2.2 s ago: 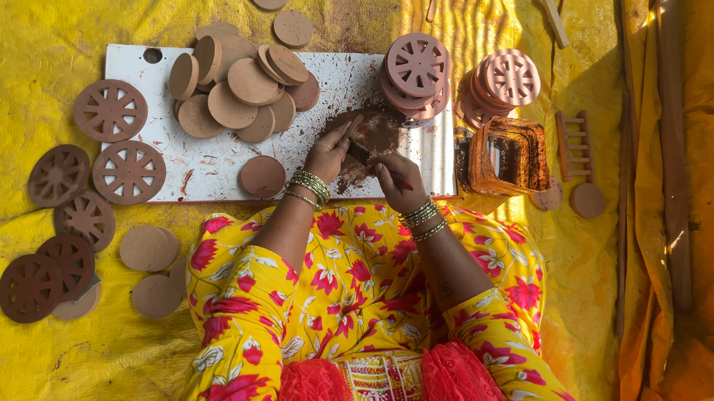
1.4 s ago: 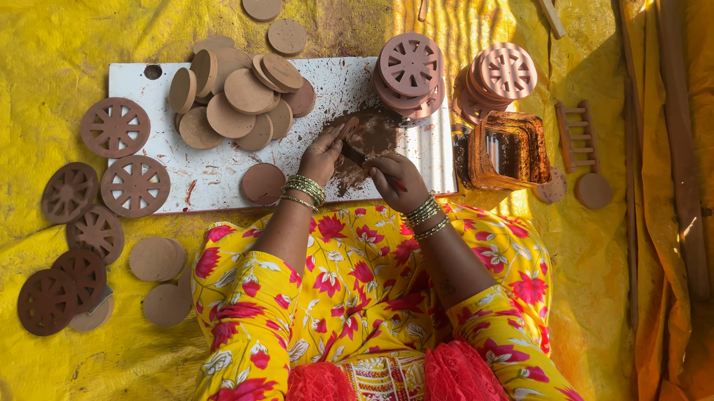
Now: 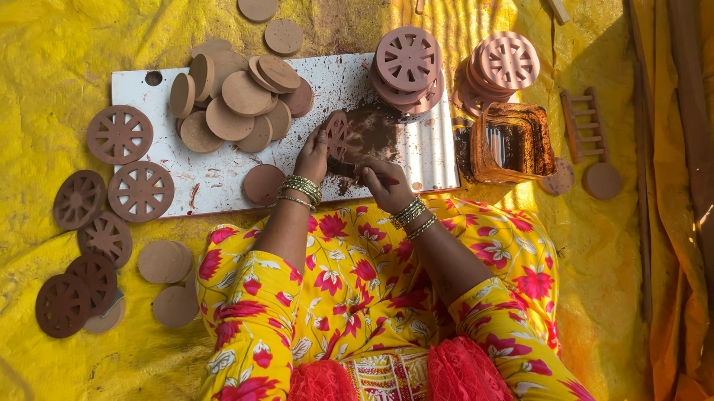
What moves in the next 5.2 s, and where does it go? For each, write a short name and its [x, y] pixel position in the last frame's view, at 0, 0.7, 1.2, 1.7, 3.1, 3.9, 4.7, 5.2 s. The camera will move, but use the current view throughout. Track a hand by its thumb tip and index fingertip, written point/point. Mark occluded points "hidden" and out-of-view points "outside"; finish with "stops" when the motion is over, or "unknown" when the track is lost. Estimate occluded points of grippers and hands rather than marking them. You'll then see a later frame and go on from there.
red-handled paintbrush: [358, 172] [374, 162] [367, 165] [366, 166] [369, 159] [363, 162] [369, 160] [382, 146]
right hand: [365, 170]/[358, 171] [383, 156]/[371, 161] [374, 159]/[369, 163] [371, 162]/[365, 165] [375, 169]/[370, 157] [364, 166]/[361, 159] [372, 164]/[369, 159] [384, 153]/[382, 145]

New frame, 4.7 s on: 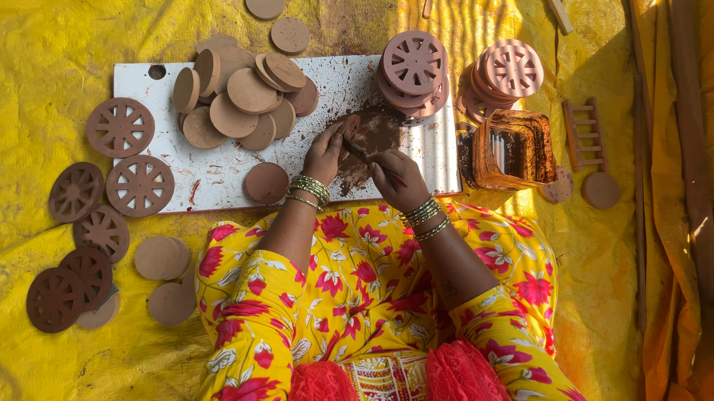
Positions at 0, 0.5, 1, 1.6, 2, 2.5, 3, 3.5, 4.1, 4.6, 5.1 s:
brown spoked toy wheel: [347, 133] [332, 137] [333, 139] [338, 137] [339, 136] [340, 137] [336, 135] [328, 136] [325, 140] [306, 117] [329, 139]
red-handled paintbrush: [371, 162] [384, 148] [373, 154] [372, 151] [376, 151] [379, 150] [382, 146] [371, 149] [390, 143] [369, 155] [387, 149]
left hand: [338, 132]/[343, 122] [323, 126]/[321, 121] [326, 151]/[321, 126] [330, 152]/[326, 128] [331, 152]/[328, 129] [331, 151]/[325, 133] [325, 147]/[318, 133] [316, 141]/[310, 123] [324, 138]/[316, 123] [302, 126]/[290, 112] [320, 141]/[312, 132]
right hand: [374, 166]/[371, 161] [386, 155]/[385, 147] [375, 157]/[371, 150] [375, 154]/[373, 147] [379, 152]/[375, 147] [385, 149]/[378, 145] [387, 147]/[383, 141] [373, 157]/[372, 148] [392, 146]/[391, 141] [373, 149]/[369, 151] [397, 147]/[391, 146]

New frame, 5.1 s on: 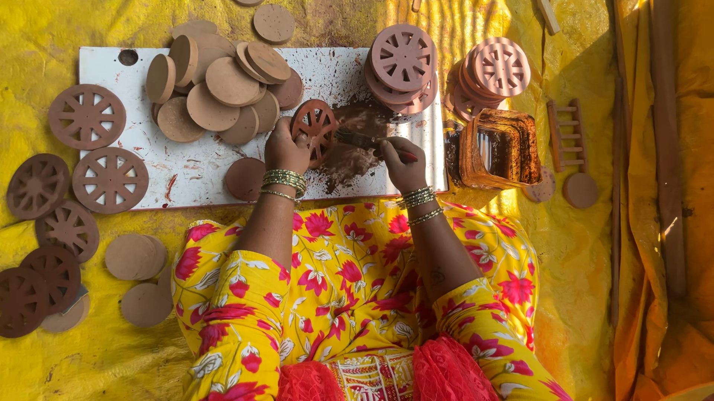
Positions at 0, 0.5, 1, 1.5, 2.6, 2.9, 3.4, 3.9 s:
brown spoked toy wheel: [314, 133] [317, 133] [321, 129] [321, 129] [313, 153] [321, 138] stops
red-handled paintbrush: [374, 145] [360, 155] [365, 154] [363, 154] [354, 160] [374, 142] [386, 144] [383, 144]
left hand: [305, 135]/[296, 125] [307, 137]/[299, 125] [313, 139]/[305, 122] [313, 140]/[303, 124] [307, 134]/[294, 151] [314, 135]/[305, 142] [317, 141]/[305, 140] [319, 144]/[311, 137]
right hand: [383, 143]/[377, 142] [365, 159]/[363, 153] [365, 155]/[365, 153] [365, 156]/[365, 153] [357, 164]/[355, 159] [381, 135]/[374, 136] [392, 131]/[383, 137] [389, 134]/[381, 139]

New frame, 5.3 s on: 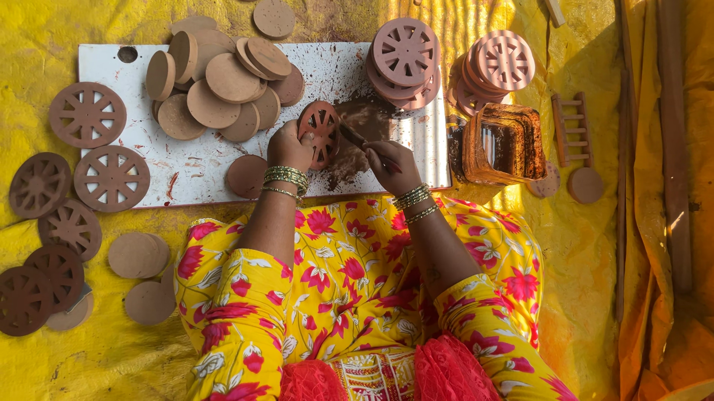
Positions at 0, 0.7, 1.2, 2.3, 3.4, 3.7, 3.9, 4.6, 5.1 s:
brown spoked toy wheel: [319, 135] [316, 140] [314, 142] [305, 131] [322, 115] [324, 116] [323, 119] [317, 121] [326, 108]
red-handled paintbrush: [368, 149] [354, 153] [358, 150] [356, 148] [356, 148] [359, 151] [354, 155] [363, 151] [370, 143]
left hand: [312, 134]/[305, 131] [306, 136]/[294, 126] [303, 137]/[289, 116] [298, 130]/[292, 123] [308, 136]/[307, 125] [309, 127]/[302, 121] [309, 127]/[303, 120] [305, 123]/[300, 118] [326, 114]/[319, 110]
right hand: [368, 151]/[366, 145] [355, 153]/[355, 150] [360, 147]/[358, 144] [358, 148]/[356, 144] [365, 149]/[357, 145] [367, 146]/[358, 145] [360, 152]/[353, 151] [366, 147]/[360, 146] [376, 137]/[367, 140]

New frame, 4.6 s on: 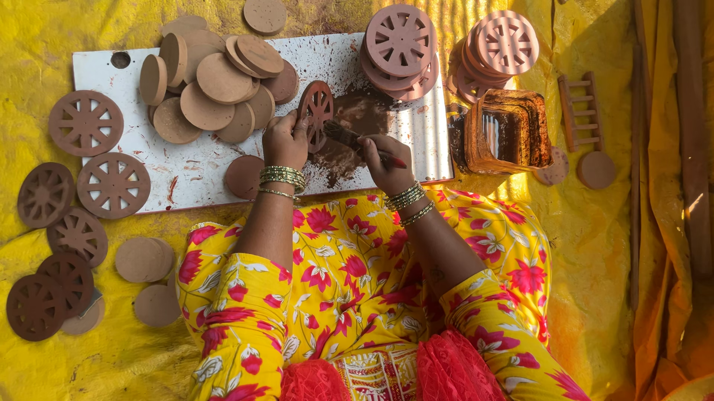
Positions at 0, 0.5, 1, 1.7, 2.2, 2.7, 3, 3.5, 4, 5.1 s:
brown spoked toy wheel: [316, 116] [325, 102] [322, 110] [323, 111] [324, 110] [318, 115] [318, 114] [328, 118] [320, 120] [323, 112]
red-handled paintbrush: [363, 145] [370, 137] [370, 136] [352, 143] [351, 144] [356, 140] [344, 144] [348, 144] [362, 134] [346, 138]
left hand: [304, 119]/[299, 114] [324, 109]/[318, 104] [314, 112]/[311, 107] [314, 114]/[310, 108] [317, 114]/[311, 107] [307, 111]/[302, 104] [307, 111]/[304, 105] [304, 119]/[301, 117] [297, 118]/[293, 111] [306, 118]/[305, 107]
right hand: [366, 140]/[360, 140] [376, 130]/[367, 133] [368, 140]/[370, 135] [345, 146]/[346, 138] [345, 146]/[343, 138] [351, 139]/[352, 134] [343, 149]/[341, 141] [342, 152]/[340, 141] [356, 140]/[353, 130] [349, 153]/[341, 139]

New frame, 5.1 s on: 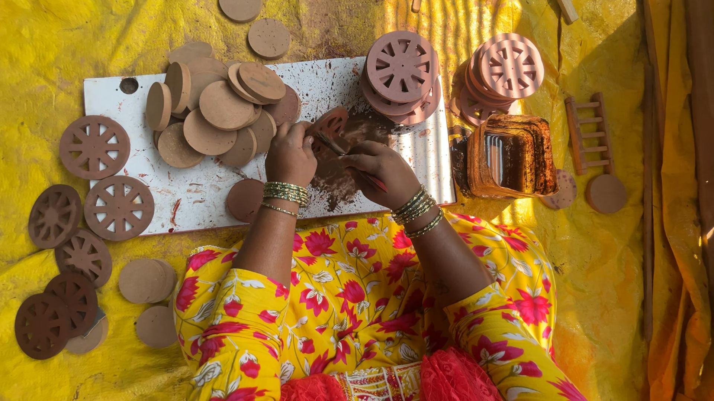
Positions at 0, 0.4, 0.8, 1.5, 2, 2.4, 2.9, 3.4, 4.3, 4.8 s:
brown spoked toy wheel: [327, 131] [333, 128] [335, 128] [337, 127] [323, 135] [325, 136] [325, 133] [322, 136] [302, 147] [329, 134]
red-handled paintbrush: [348, 159] [348, 158] [349, 158] [354, 157] [362, 149] [361, 146] [356, 153] [346, 159] [333, 172] [357, 152]
left hand: [310, 137]/[309, 127] [319, 141]/[319, 129] [320, 143]/[321, 131] [324, 144]/[324, 132] [308, 155]/[307, 135] [306, 136]/[305, 126] [308, 149]/[310, 127] [303, 149]/[308, 128] [299, 139]/[292, 136] [318, 141]/[318, 134]
right hand: [351, 174]/[343, 161] [349, 171]/[345, 158] [350, 170]/[347, 158] [356, 166]/[352, 152] [357, 157]/[359, 144] [358, 154]/[360, 143] [353, 160]/[353, 149] [345, 169]/[343, 157] [337, 186]/[331, 173] [350, 155]/[353, 144]

